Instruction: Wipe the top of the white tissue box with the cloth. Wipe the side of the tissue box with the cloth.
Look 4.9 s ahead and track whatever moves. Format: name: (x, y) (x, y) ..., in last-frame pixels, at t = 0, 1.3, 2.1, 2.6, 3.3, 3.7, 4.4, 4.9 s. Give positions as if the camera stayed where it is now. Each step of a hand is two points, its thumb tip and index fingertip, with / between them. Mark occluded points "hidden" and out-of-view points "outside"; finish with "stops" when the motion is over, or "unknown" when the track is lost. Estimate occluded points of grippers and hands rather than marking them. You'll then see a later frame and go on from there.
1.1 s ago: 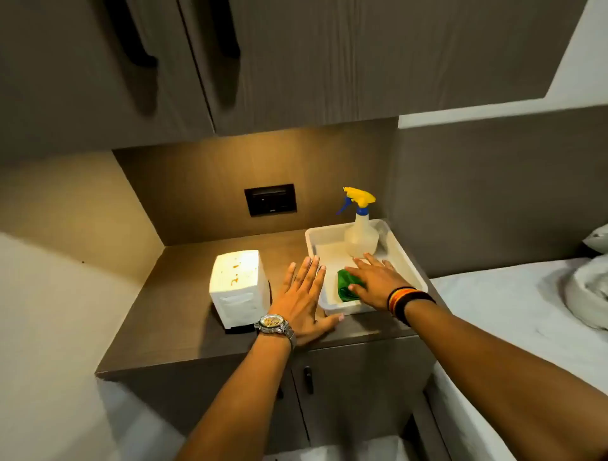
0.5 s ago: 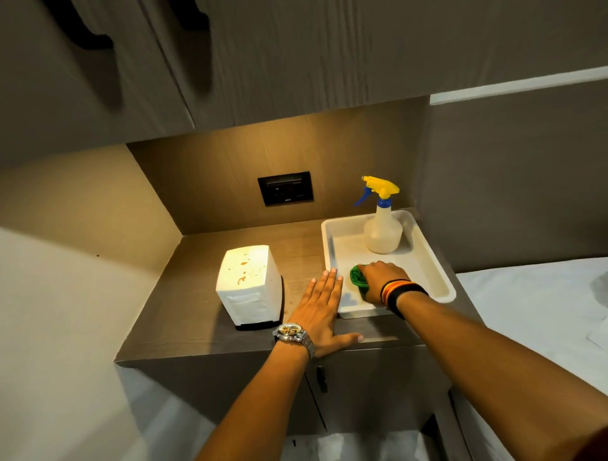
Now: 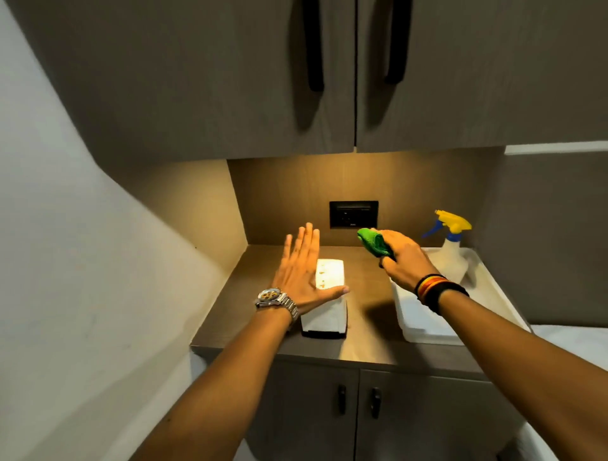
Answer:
green cloth: (375, 243) (328, 278) (334, 281) (329, 282) (334, 286) (381, 290) (358, 299) (355, 292)
left hand: (348, 288)/(315, 229) (348, 311)/(315, 287) (351, 301)/(308, 270) (351, 302)/(306, 269) (346, 309)/(308, 269) (330, 313)/(305, 257) (341, 322)/(338, 256) (341, 320)/(337, 256)
right hand: (387, 260)/(374, 233) (325, 291)/(321, 266) (343, 288)/(326, 274) (340, 293)/(321, 283) (334, 307)/(320, 284) (386, 287)/(383, 268) (350, 298)/(359, 278) (350, 302)/(357, 278)

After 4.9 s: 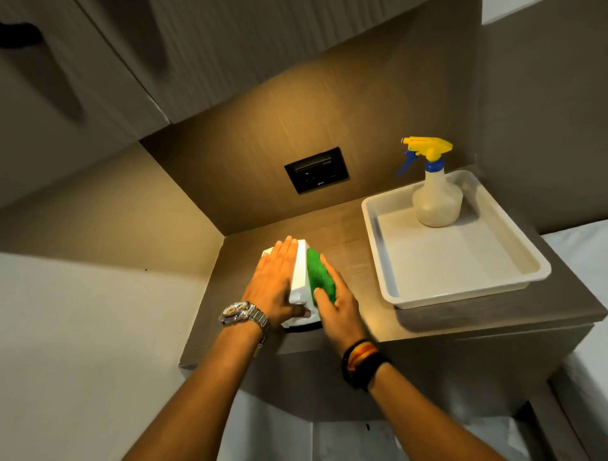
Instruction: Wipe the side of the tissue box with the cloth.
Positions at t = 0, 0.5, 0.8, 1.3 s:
green cloth: (320, 276) (318, 273) (314, 286) (319, 297)
right hand: (317, 289)/(321, 256) (313, 282)/(327, 253) (308, 300)/(319, 262) (317, 312)/(317, 272)

